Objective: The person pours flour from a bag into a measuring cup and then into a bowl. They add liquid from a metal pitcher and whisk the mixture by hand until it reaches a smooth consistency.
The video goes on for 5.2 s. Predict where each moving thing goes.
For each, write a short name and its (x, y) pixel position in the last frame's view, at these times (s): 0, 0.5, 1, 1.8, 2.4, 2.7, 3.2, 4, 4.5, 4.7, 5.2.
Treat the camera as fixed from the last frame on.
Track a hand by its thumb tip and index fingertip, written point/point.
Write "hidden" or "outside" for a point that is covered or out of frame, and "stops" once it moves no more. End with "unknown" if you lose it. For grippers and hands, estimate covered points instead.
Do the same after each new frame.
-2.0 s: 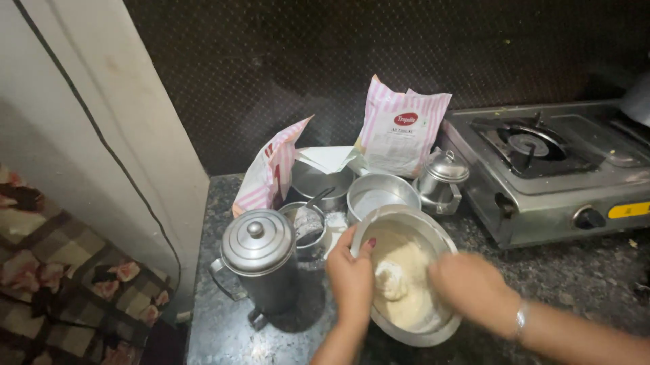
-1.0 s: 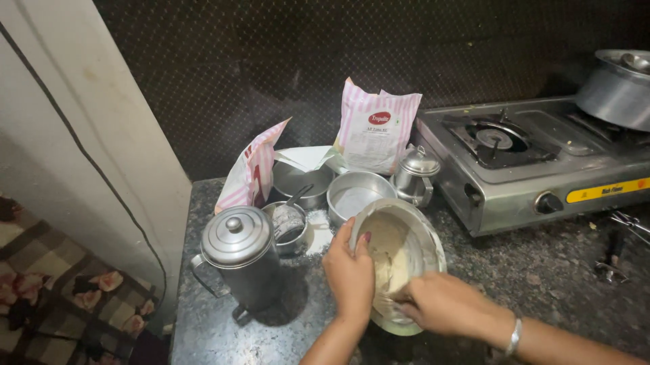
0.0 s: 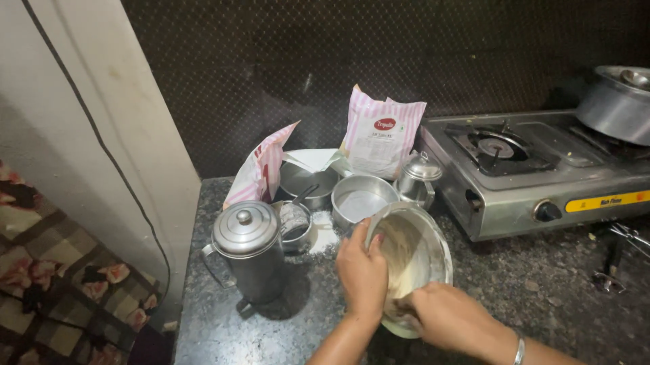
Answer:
small metal whisk: (396, 302) (395, 299) (400, 297) (415, 249) (391, 289) (410, 235) (403, 266) (417, 240) (432, 252) (404, 293) (426, 291)
right hand: (407, 319)/(399, 310) (407, 314)/(393, 301) (429, 305)/(421, 301) (425, 255)/(415, 238) (409, 295)/(392, 282) (419, 253)/(400, 230) (410, 282)/(392, 263) (430, 264)/(415, 249) (446, 268)/(434, 257) (424, 311)/(416, 303) (440, 302)/(435, 294)

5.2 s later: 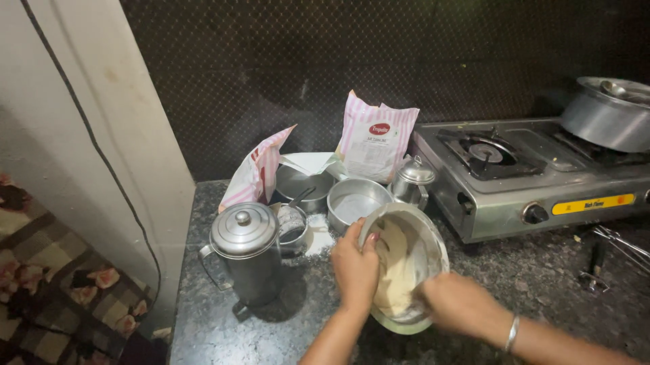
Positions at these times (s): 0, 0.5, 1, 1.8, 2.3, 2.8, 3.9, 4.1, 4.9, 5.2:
large metal mixing bowl: (403, 268) (404, 271) (400, 267) (406, 267) (401, 271) (399, 265) (386, 265) (390, 267) (395, 266) (398, 266)
small metal whisk: (413, 294) (421, 266) (411, 245) (411, 305) (421, 262) (408, 235) (395, 255) (386, 251) (374, 259) (403, 228)
left hand: (373, 238)/(366, 220) (376, 241)/(370, 222) (374, 234)/(369, 217) (377, 237)/(370, 222) (373, 238)/(368, 222) (369, 233)/(363, 219) (331, 235)/(327, 232) (337, 233)/(336, 228) (344, 233)/(339, 230) (347, 233)/(342, 229)
right hand: (427, 305)/(422, 297) (425, 275)/(415, 265) (420, 252)/(410, 237) (427, 313)/(414, 301) (427, 273)/(420, 257) (410, 251)/(402, 231) (402, 259)/(389, 260) (383, 241)/(391, 248) (365, 260)/(365, 273) (396, 233)/(407, 231)

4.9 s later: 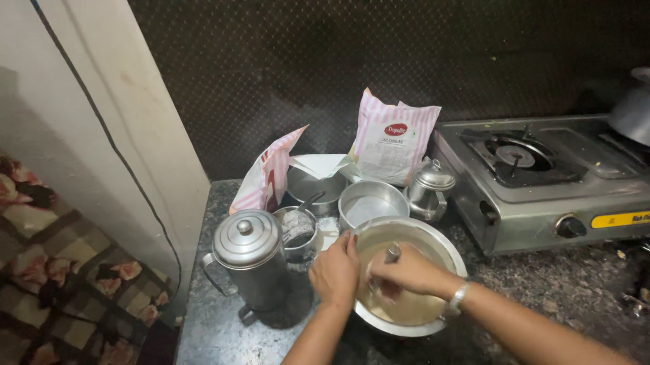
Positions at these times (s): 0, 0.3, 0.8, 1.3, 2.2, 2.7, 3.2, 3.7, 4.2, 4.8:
large metal mixing bowl: (406, 276) (409, 276) (418, 274) stops
small metal whisk: (384, 268) (419, 235) (437, 250) (422, 274) (393, 245) (441, 248) (435, 272) (417, 282) (388, 251) (413, 238)
left hand: (352, 238)/(349, 234) (355, 239)/(351, 234) (362, 239)/(356, 235) (362, 238)/(356, 236) (367, 241)/(360, 238) stops
right hand: (374, 268)/(373, 282) (410, 240)/(423, 238) (424, 253)/(428, 249) (416, 276)/(416, 285) (387, 242)/(395, 247) (433, 258)/(437, 259) (425, 281)/(426, 292) (404, 288)/(408, 299) (383, 247)/(386, 252) (409, 242)/(416, 232)

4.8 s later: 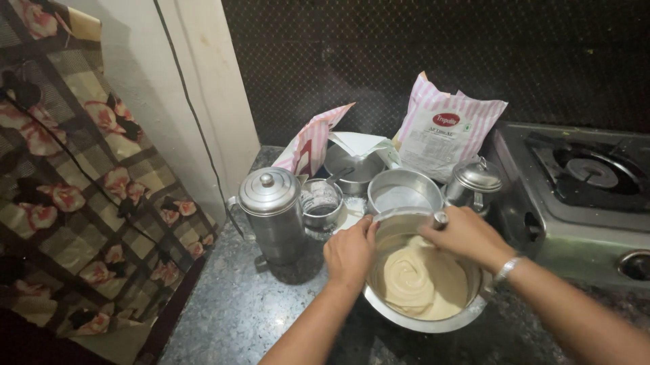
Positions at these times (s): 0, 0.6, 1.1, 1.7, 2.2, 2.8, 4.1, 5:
small metal whisk: (431, 233) (441, 239) (457, 254) (433, 265) (400, 250) (398, 235) (404, 227) (409, 271)
right hand: (425, 235)/(437, 228) (430, 244)/(440, 247) (442, 262)/(450, 264) (424, 272)/(423, 283) (386, 250)/(383, 258) (391, 234)/(393, 239) (393, 225)/(396, 230) (395, 270)/(397, 286)

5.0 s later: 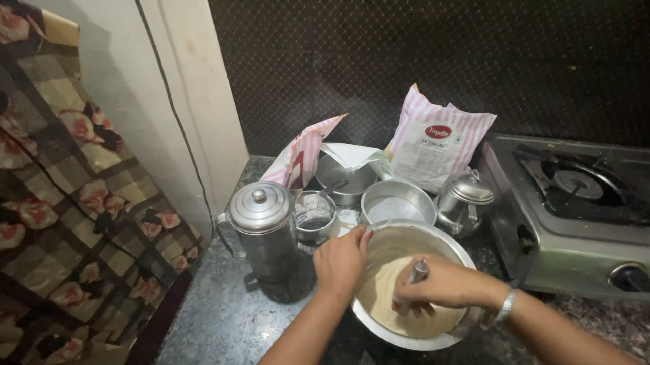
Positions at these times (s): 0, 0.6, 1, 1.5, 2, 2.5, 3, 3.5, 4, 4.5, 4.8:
small metal whisk: (409, 287) (384, 259) (438, 250) (419, 280) (408, 282) (402, 239) (441, 262) (449, 281) (389, 273) (410, 247) (414, 293)
right hand: (395, 286)/(397, 303) (375, 252)/(377, 259) (430, 260)/(437, 256) (408, 285)/(410, 299) (395, 288)/(396, 301) (394, 239)/(398, 238) (427, 269)/(431, 277) (437, 292)/(435, 300) (376, 269)/(377, 279) (404, 250)/(410, 250) (400, 303)/(401, 314)

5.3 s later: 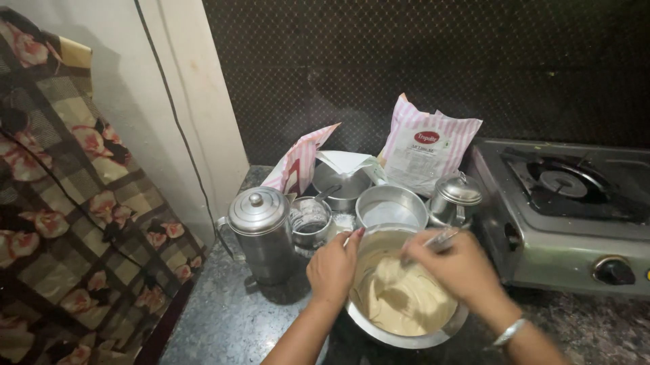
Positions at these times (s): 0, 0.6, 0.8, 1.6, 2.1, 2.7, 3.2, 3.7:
small metal whisk: (419, 251) (401, 279) (422, 260) (408, 279) stops
tall lidded steel pitcher: (262, 235) (262, 235) (262, 235) (259, 231) (273, 234) (296, 233) (303, 231) (303, 244)
left hand: (359, 233)/(349, 235) (279, 201)/(278, 206) (247, 196)/(240, 205) (226, 203)/(229, 216) (251, 192)/(254, 188) (345, 216)/(338, 202) (361, 227)/(354, 209) (322, 209)/(317, 198)
right hand: (415, 239)/(408, 248) (394, 258)/(400, 267) (415, 236)/(416, 241) (400, 269)/(408, 271) (404, 264)/(407, 274) stops

